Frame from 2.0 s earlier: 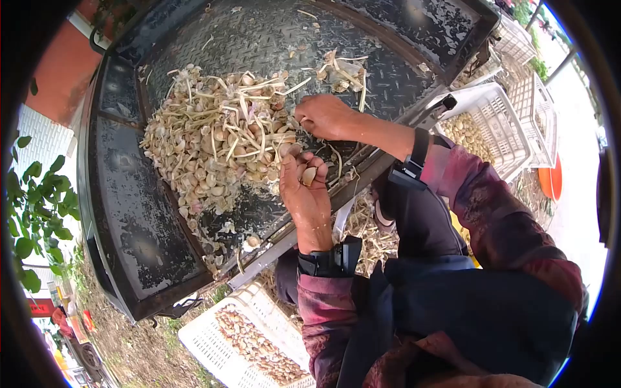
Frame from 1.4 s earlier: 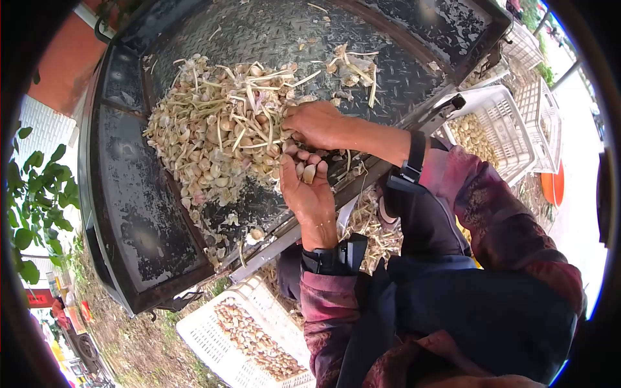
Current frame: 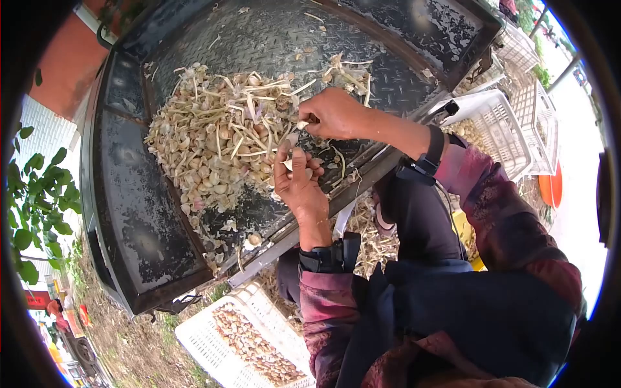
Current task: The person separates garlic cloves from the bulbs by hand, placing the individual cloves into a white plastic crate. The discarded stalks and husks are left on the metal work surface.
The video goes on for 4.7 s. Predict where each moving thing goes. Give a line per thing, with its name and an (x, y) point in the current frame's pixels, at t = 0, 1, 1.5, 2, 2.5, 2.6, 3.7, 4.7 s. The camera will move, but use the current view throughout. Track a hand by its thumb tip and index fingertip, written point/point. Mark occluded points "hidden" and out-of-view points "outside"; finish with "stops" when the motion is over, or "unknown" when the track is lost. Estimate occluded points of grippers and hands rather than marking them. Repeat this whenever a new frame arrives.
handful of garlic cloves: (295, 167) (312, 172) (333, 279) (332, 218) (331, 194) (330, 195) hidden hidden
pale yellow garlic clove: hidden hidden (315, 145) (310, 162) (320, 169) (317, 172) (364, 365) hidden
garlic clove: hidden hidden hidden hidden hidden hidden (295, 148) (358, 208)
left hand: (295, 150)/(293, 143) (293, 152)/(299, 142) (339, 271)/(347, 268) (335, 379)/(342, 356) (316, 174)/(316, 159) (319, 174)/(315, 159) (347, 363)/(352, 348) unknown
right hand: (313, 126)/(309, 119) (304, 118)/(307, 111) (321, 145)/(308, 139) (316, 163)/(307, 155) (329, 167)/(323, 162) (322, 169)/(319, 164) (302, 154)/(291, 146) (359, 208)/(347, 203)

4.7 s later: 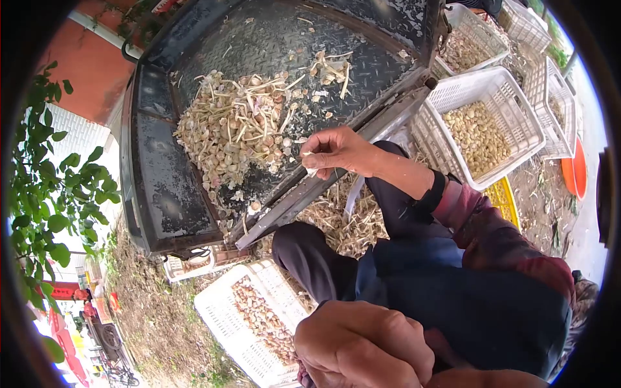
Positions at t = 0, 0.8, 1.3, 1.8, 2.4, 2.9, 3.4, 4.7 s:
garlic clove: (310, 165) (274, 203) (289, 180) (277, 184) (264, 183) (259, 187) hidden hidden
left hand: outside (272, 218)/(262, 204) (291, 181)/(290, 178) (267, 185)/(277, 180) (251, 169)/(258, 164) stops
right hand: (307, 162)/(305, 163) (274, 195)/(272, 197) (286, 170)/(284, 177) (286, 150)/(280, 154) (276, 138)/(277, 135) (270, 150)/(269, 145) (264, 154)/(265, 154) (262, 169)/(250, 164)

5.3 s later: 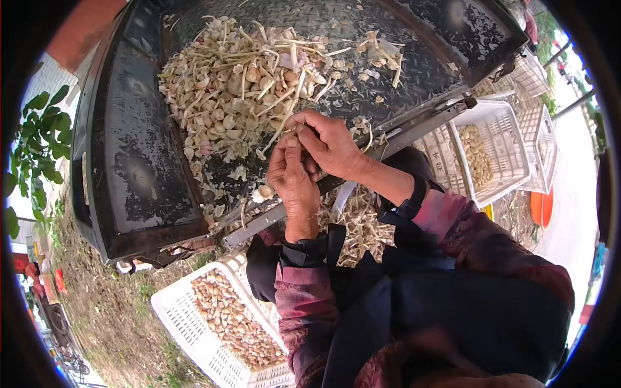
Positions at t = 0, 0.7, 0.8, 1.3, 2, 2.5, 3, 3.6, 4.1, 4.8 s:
handful of garlic cloves: (282, 167) (266, 168) (259, 172) (266, 177) (270, 177) (263, 182) (272, 185) (278, 183) (297, 173) (478, 197)
small garlic clove: hidden hidden hidden hidden hidden hidden (279, 134) (321, 197) hidden hidden
left hand: (290, 139)/(299, 133) (241, 153)/(255, 144) (231, 159)/(247, 152) (238, 156)/(255, 151) (250, 152)/(261, 144) (240, 159)/(247, 145) (250, 155)/(255, 146) (258, 151)/(265, 141) (285, 146)/(291, 137) (477, 191)/(478, 180)
right hand: (302, 129)/(293, 128) (295, 115)/(296, 110) (301, 118)/(307, 116) (283, 120)/(287, 114) (274, 136)/(269, 133) (291, 132)/(276, 119) (276, 127)/(268, 124) (324, 191)/(320, 206) (443, 190)/(433, 196) (484, 180)/(464, 190)

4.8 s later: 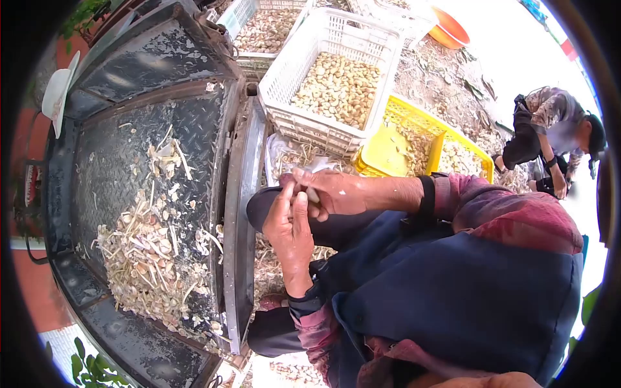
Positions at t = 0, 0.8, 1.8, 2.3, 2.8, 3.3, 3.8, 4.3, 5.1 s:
handful of garlic cloves: (310, 195) (197, 312) (197, 309) (197, 307) (193, 319) (193, 347) (193, 331) (193, 317) hidden
white garlic clove: hidden hidden (175, 298) (176, 297) (168, 284) (175, 281) (181, 287) (172, 291) (189, 342)
left hand: (300, 196)/(295, 180) (179, 316)/(180, 309) (177, 304)/(179, 296) (181, 305)/(182, 302) (177, 318)/(173, 309) (178, 343)/(177, 329) outside (174, 314)/(173, 303) outside
right hand: (301, 171)/(296, 200) (175, 262)/(175, 254) (176, 299)/(169, 293) (173, 297)/(172, 294) (166, 284)/(164, 280) (174, 283)/(172, 278) (182, 291)/(176, 284) (179, 294)/(166, 288) (156, 253)/(150, 254)

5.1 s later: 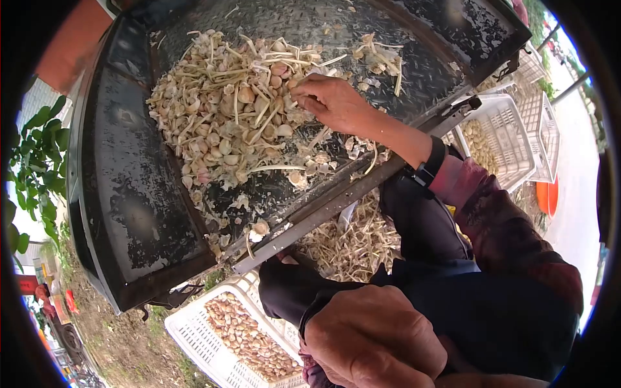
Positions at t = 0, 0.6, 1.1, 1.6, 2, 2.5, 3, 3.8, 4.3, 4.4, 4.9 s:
white garlic clove: (332, 232) (331, 331) hidden hidden hidden hidden hidden hidden hidden hidden hidden
tan garlic clove: hidden hidden hidden hidden hidden hidden hidden hidden (296, 84) (298, 84) (312, 87)
left hand: outside (329, 346)/(329, 313) (224, 336)/(217, 331) (381, 294)/(387, 196) outside/(489, 346) outside (421, 332)/(441, 281) (295, 135)/(301, 125) outside/(432, 370) outside/(431, 365) (381, 285)/(385, 263)
right hand: (306, 101)/(295, 93) (305, 110)/(301, 103) (338, 152)/(319, 151) (417, 265)/(407, 252) (339, 115)/(316, 100) (358, 78)/(354, 72) (323, 85)/(320, 80) (314, 121)/(307, 124) (314, 100)/(308, 90) (316, 100)/(309, 89) (320, 82)/(308, 84)

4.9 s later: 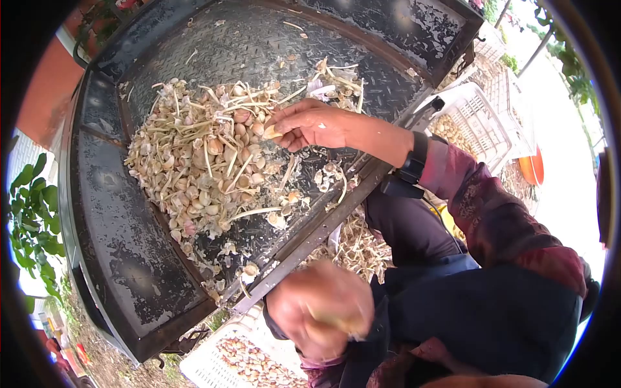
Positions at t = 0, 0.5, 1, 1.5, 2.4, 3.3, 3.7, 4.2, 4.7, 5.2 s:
tan garlic clove: (272, 132) (283, 210) (274, 208) hidden hidden hidden (284, 214) (286, 210) (287, 206) (289, 202)
left hand: (334, 324)/(339, 304) (258, 190)/(277, 184) (256, 188)/(260, 182) (274, 171)/(266, 164) outside/(412, 364) (343, 350)/(374, 317) (265, 186)/(269, 170) (286, 170)/(289, 160) (294, 168)/(289, 166) (271, 168)/(281, 169)
right hand: (278, 126)/(268, 129) (269, 144)/(263, 136) (256, 145)/(260, 140) (264, 158)/(270, 163) (277, 111)/(273, 104) (289, 101)/(290, 93) (275, 119)/(274, 114) (301, 177)/(291, 165) (303, 169)/(294, 166) (286, 157)/(284, 161)

